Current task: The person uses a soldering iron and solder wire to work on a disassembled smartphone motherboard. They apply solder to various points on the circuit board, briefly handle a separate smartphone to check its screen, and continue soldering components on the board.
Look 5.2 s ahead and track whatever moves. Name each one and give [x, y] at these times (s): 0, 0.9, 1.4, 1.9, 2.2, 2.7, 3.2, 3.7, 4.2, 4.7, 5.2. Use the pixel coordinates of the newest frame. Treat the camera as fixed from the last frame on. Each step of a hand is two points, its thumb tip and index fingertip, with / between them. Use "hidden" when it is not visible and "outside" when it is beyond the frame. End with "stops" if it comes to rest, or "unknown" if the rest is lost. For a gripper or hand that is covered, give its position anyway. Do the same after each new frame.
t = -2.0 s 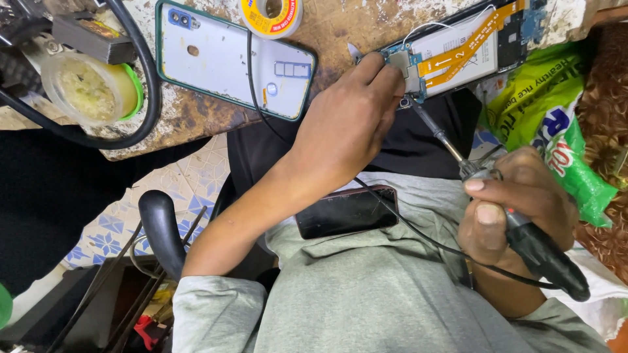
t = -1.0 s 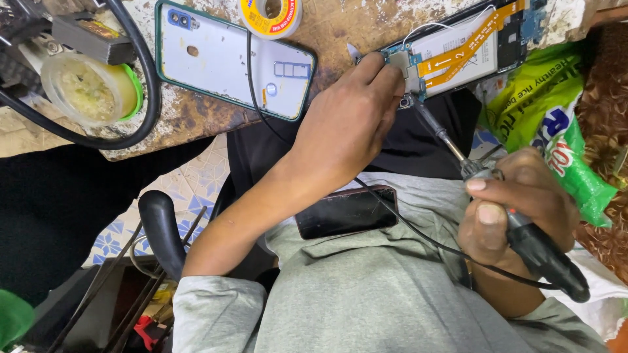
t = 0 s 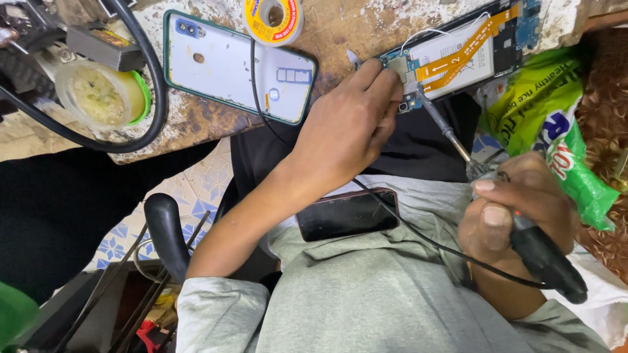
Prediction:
soldering iron with grey and black handle: [500, 201] [502, 191] [456, 101] [453, 97] [450, 96] [450, 96] [450, 96] [449, 96] [451, 96] [456, 101] [526, 188]
right hand: [498, 210]/[487, 187] [488, 206]/[504, 179] [417, 105]/[431, 102] [415, 103]/[430, 100] [415, 104]/[427, 99] [418, 106]/[427, 100] [417, 105]/[428, 101] [415, 105]/[428, 100] [416, 105]/[429, 100] [419, 112]/[437, 102] [509, 214]/[522, 190]

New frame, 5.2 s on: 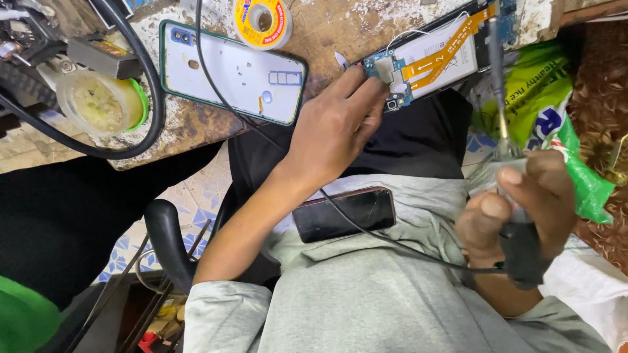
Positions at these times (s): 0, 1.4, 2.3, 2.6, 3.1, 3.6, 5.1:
soldering iron with grey and black handle: [510, 176] [474, 183] [475, 183] [475, 182] [476, 183] [489, 186] [490, 187]
right hand: [496, 203]/[508, 179] [468, 190]/[474, 184] [468, 190]/[473, 184] [468, 190]/[473, 185] [470, 192]/[477, 183] [486, 198]/[510, 189] [489, 199]/[501, 189]

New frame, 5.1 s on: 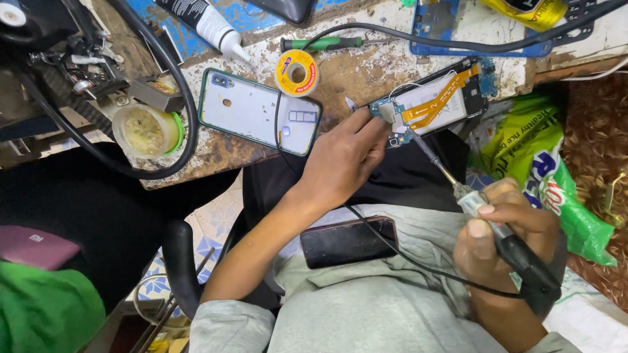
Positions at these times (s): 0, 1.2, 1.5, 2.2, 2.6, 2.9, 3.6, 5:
soldering iron with grey and black handle: [481, 212] [444, 133] [445, 134] [542, 268] [481, 178] [468, 142] [461, 134] [486, 144]
left hand: [382, 136]/[377, 142] [386, 136]/[385, 143] [386, 136]/[387, 142] [375, 154]/[377, 150] [383, 145]/[386, 143] [391, 140]/[392, 138] [387, 134]/[391, 135] [389, 137]/[396, 136]
right hand: [480, 222]/[491, 215] [401, 140]/[417, 137] [403, 142]/[420, 139] [469, 286]/[512, 268] [433, 184]/[431, 179] [407, 147]/[420, 147] [401, 139]/[414, 137] [413, 158]/[441, 150]

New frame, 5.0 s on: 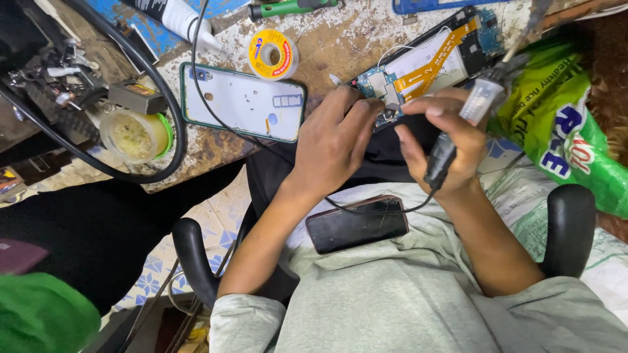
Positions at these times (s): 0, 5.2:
left hand: [373, 109]/[381, 107] [235, 206]/[225, 188]
right hand: [400, 128]/[429, 115] outside

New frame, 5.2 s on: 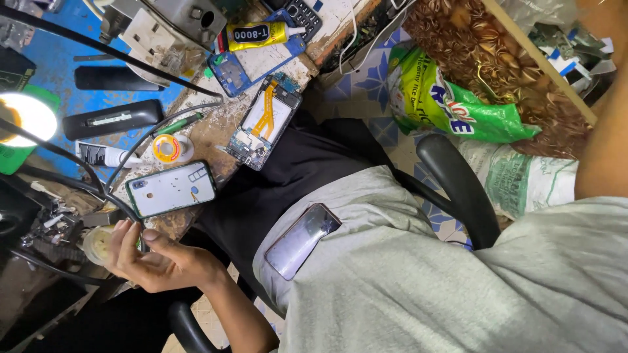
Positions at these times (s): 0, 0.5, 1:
white cable: hidden [479, 157] [433, 150]
left hand: [142, 234]/[136, 227] [392, 279]/[392, 209] [395, 242]/[388, 218]
right hand: [603, 51]/[627, 26] [467, 160]/[440, 175] [437, 123]/[413, 175]

